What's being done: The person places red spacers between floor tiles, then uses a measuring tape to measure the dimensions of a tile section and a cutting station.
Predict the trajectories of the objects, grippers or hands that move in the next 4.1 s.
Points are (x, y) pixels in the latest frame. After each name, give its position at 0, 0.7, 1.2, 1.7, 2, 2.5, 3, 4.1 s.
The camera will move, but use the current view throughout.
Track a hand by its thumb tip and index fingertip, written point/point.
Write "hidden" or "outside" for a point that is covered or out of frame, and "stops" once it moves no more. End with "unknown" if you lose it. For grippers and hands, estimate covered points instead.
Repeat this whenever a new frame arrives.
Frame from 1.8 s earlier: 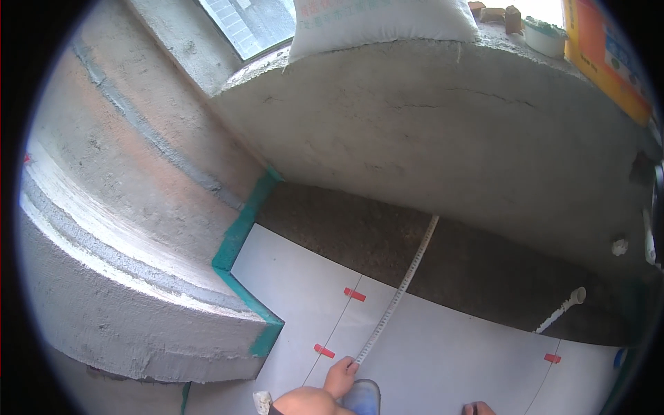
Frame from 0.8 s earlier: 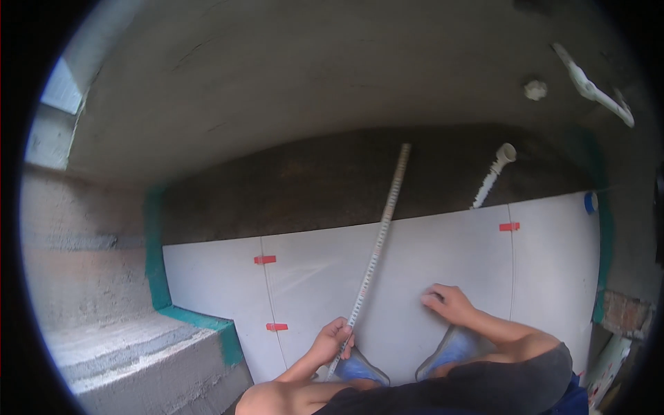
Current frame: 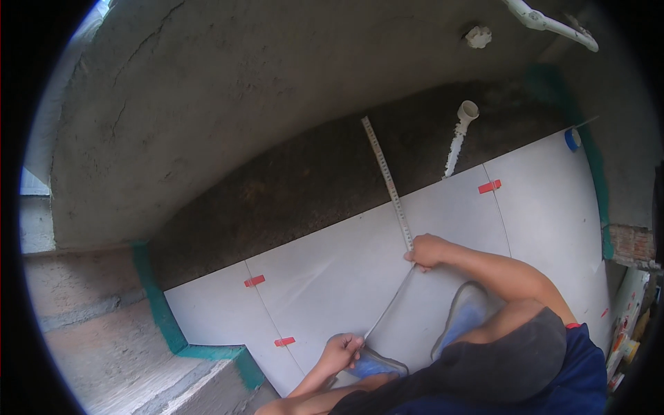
white measuring tape strip: (411, 261) (415, 246) (416, 245) (416, 244) (416, 245) (416, 249) (475, 257) (494, 234)
left hand: (361, 339)/(362, 349) (364, 338)/(365, 339) (365, 337)/(365, 338) (365, 338)/(365, 337) (365, 338)/(365, 337) (364, 337)/(363, 334) (354, 344)/(354, 342) (338, 321)/(336, 325)
right hand: (410, 261)/(423, 265) (416, 248)/(428, 245) (417, 247)/(428, 244) (418, 247)/(427, 242) (418, 248)/(427, 242) (413, 247)/(425, 240) (478, 245)/(487, 245) (507, 202)/(513, 208)

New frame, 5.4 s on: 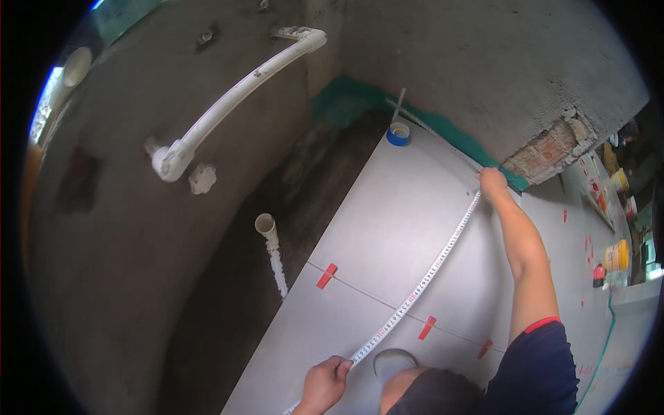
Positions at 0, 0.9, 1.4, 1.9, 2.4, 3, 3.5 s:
white measuring tape strip: (452, 241) (420, 204) (418, 196) (422, 188) (438, 203) (429, 293) (370, 346)
left hand: (344, 364)/(343, 365) (360, 325)/(358, 324) (367, 322)/(362, 325) (372, 319)/(366, 325) (371, 321)/(364, 324) (306, 375)/(321, 379) unknown
right hand: (476, 175)/(483, 178) (433, 147)/(440, 148) (424, 139)/(432, 140) (427, 139)/(435, 141) (436, 150)/(443, 152) (473, 214)/(474, 227) (432, 254)/(432, 270)

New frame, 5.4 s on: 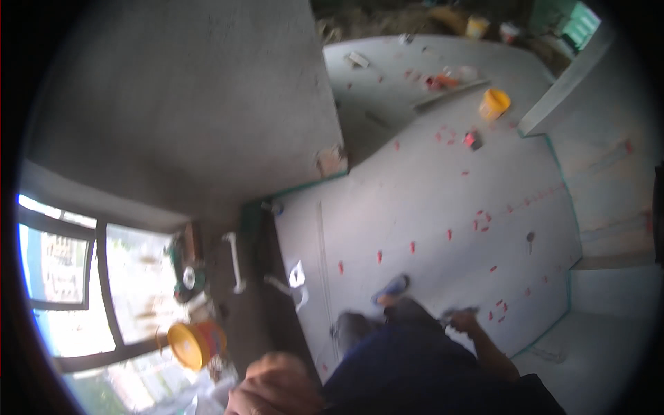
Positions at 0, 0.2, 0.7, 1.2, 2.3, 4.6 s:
left hand: outside (499, 394)/(511, 373) (468, 54)/(480, 70) outside outside outside
right hand: (450, 323)/(452, 320) (468, 303)/(472, 302) (460, 270)/(463, 268) (465, 241)/(464, 244) (474, 112)/(475, 112) (512, 50)/(510, 51)

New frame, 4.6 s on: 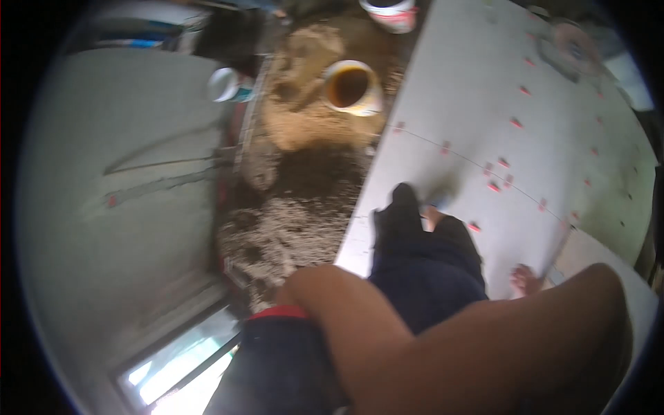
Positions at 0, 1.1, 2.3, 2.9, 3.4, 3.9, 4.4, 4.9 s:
right hand: (526, 280)/(524, 275) (571, 124)/(568, 131) (557, 0)/(557, 6) outside outside outside outside outside

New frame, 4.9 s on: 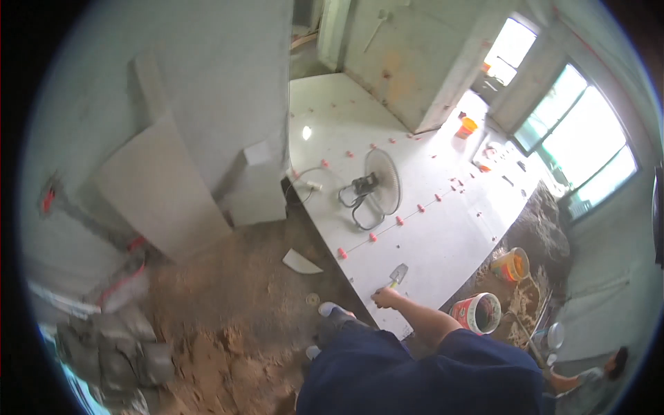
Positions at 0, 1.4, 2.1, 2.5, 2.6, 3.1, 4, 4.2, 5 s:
left hand: (299, 400)/(297, 398) (314, 407)/(308, 402) (311, 402)/(309, 397) (314, 405)/(312, 401) (319, 403)/(317, 400) (316, 401)/(312, 397) (321, 404)/(318, 404) (316, 400)/(317, 398) (330, 394)/(326, 390)
right hand: (377, 301)/(382, 301) (378, 298)/(381, 301) (385, 298)/(387, 297) (367, 292)/(370, 293) (367, 291)/(368, 288) (372, 299)/(370, 295) (373, 303)/(374, 301) (372, 300)/(374, 298) (220, 289)/(223, 287)

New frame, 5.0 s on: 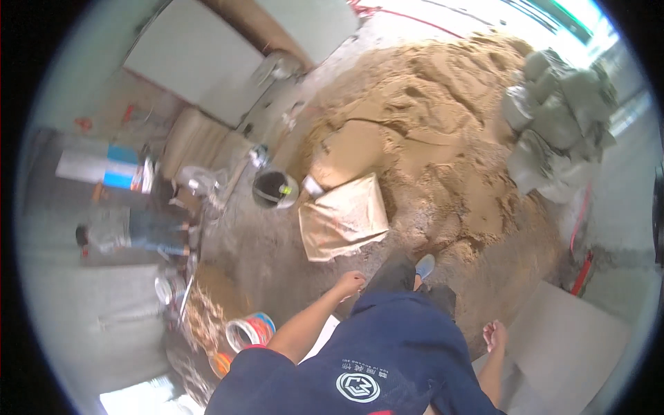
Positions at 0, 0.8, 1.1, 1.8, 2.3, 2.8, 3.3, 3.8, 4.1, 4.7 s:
left hand: (361, 283)/(366, 282) (316, 309)/(319, 308) (325, 318)/(325, 319) (279, 287)/(282, 288) (252, 282)/(259, 284) (239, 293)/(243, 292) (263, 252)/(266, 249) (232, 266)/(234, 265) (247, 245)/(247, 243) (230, 254)/(228, 250)
right hand: (497, 320)/(494, 326) (432, 249)/(432, 252) (360, 234)/(365, 237) (250, 195)/(256, 196) (229, 213)/(232, 212) (211, 225)/(212, 222) (207, 255)/(207, 254) (209, 245)/(209, 243) (202, 247)/(201, 243) (199, 263)/(200, 258)

